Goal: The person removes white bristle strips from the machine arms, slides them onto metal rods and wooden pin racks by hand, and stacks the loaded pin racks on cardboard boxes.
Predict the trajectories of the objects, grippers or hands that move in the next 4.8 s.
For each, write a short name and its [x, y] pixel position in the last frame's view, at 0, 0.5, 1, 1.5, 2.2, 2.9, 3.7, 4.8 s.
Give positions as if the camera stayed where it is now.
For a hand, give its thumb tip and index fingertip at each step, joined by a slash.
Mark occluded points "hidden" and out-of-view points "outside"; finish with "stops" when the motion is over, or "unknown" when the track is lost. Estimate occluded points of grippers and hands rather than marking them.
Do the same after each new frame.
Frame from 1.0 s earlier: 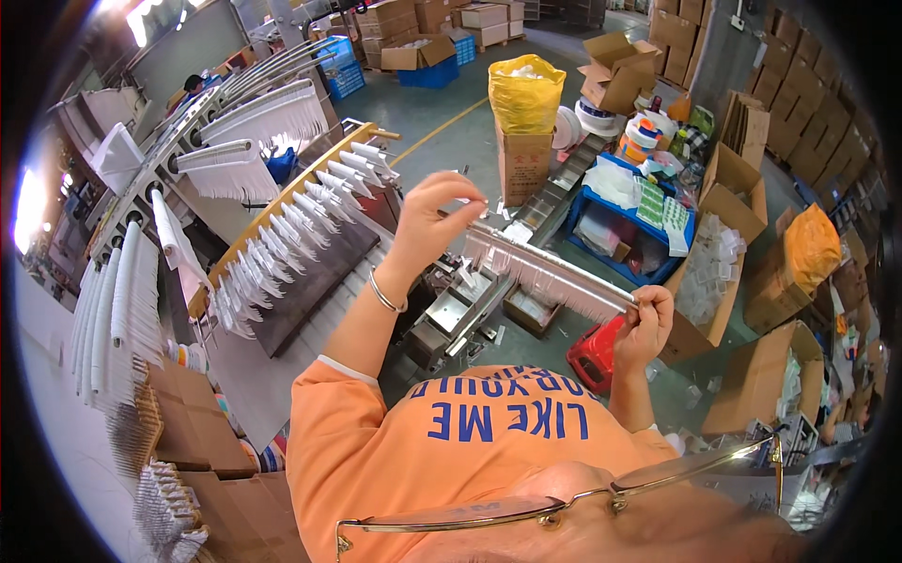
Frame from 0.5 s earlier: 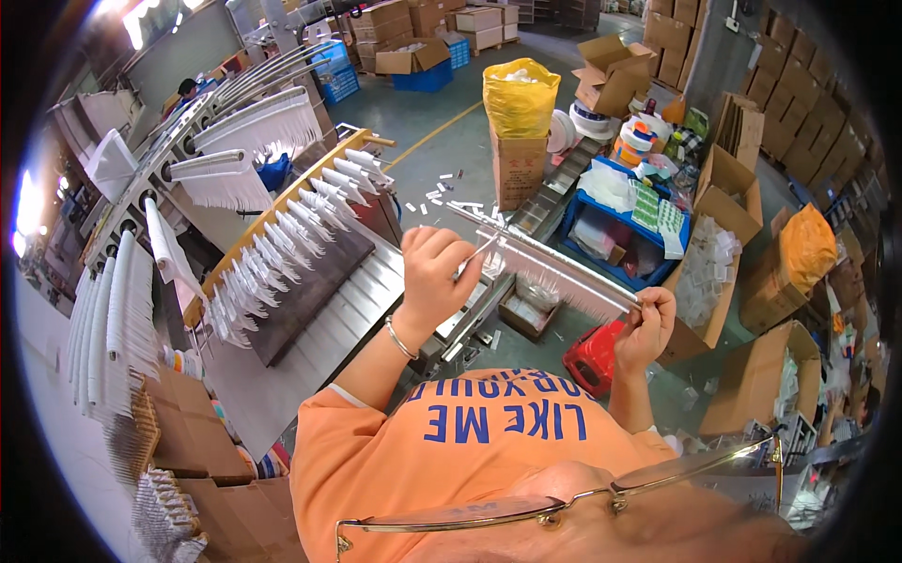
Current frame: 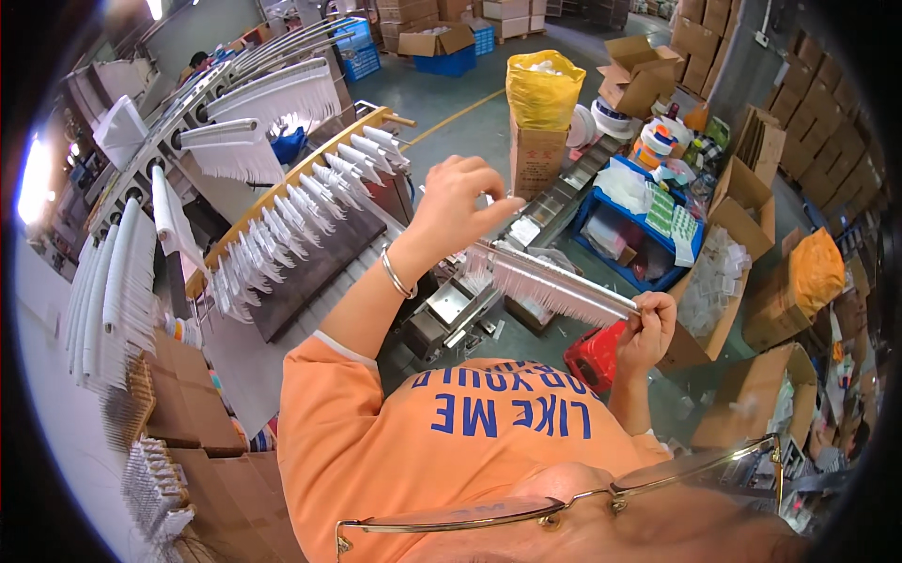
metal rods with white bristle strips: [550, 283] [580, 274] [508, 253] [473, 250] [463, 273] [457, 297] [496, 270] [492, 162]
left hand: [507, 205]/[492, 200] [488, 234]/[499, 229] [404, 225]/[413, 213] [247, 335]/[234, 333] [243, 346]/[236, 331] [391, 324]/[398, 307] [392, 258]/[397, 252] [398, 133]/[402, 128]
right hand: [648, 305]/[648, 303] [681, 284]/[678, 275] [618, 251]/[605, 250] [564, 230]/[558, 232] [563, 245]/[552, 248] [568, 253]/[557, 260] [602, 248]/[594, 241] [603, 161]/[592, 158]

